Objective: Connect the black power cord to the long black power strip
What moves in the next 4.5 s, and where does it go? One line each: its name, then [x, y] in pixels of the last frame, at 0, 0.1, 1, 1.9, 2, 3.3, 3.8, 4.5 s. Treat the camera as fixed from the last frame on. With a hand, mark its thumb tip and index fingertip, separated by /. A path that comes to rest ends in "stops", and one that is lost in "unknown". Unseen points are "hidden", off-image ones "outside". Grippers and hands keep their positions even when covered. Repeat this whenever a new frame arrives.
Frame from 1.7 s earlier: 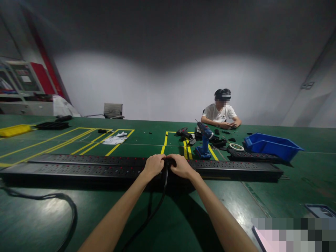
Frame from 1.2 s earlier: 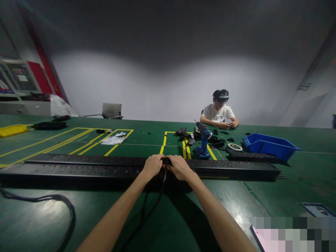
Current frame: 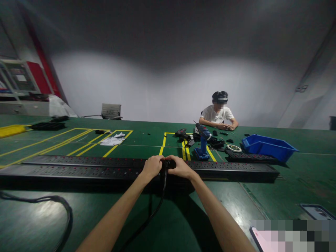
right hand: [168, 170]/[165, 160] [167, 171]/[165, 160] [166, 161]/[163, 160] [166, 163]/[165, 160] [168, 163]/[165, 160] [167, 169]/[165, 160] [167, 166]/[166, 161] [168, 166]/[165, 160]

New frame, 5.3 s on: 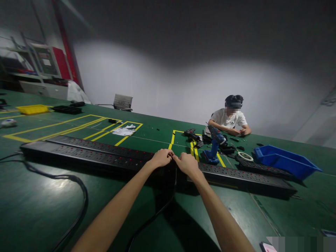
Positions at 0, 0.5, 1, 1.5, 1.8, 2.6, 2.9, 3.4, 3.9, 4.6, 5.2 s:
right hand: [175, 156]/[180, 159] [172, 156]/[179, 155] [173, 157]/[179, 156] [174, 156]/[179, 160] [174, 157]/[179, 161] [175, 157]/[179, 162] [179, 166]/[175, 156] [176, 164]/[172, 159] [179, 161]/[171, 154] [173, 156]/[178, 161] [182, 163]/[178, 155]

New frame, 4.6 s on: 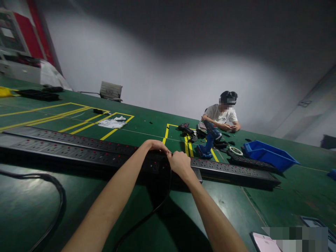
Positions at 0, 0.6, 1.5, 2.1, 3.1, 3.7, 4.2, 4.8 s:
right hand: [169, 152]/[174, 157] [178, 159]/[174, 151] [173, 161]/[169, 153] [173, 159]/[169, 154] [174, 160]/[170, 153] [179, 160]/[170, 152] [170, 155]/[170, 154] [170, 163]/[169, 153]

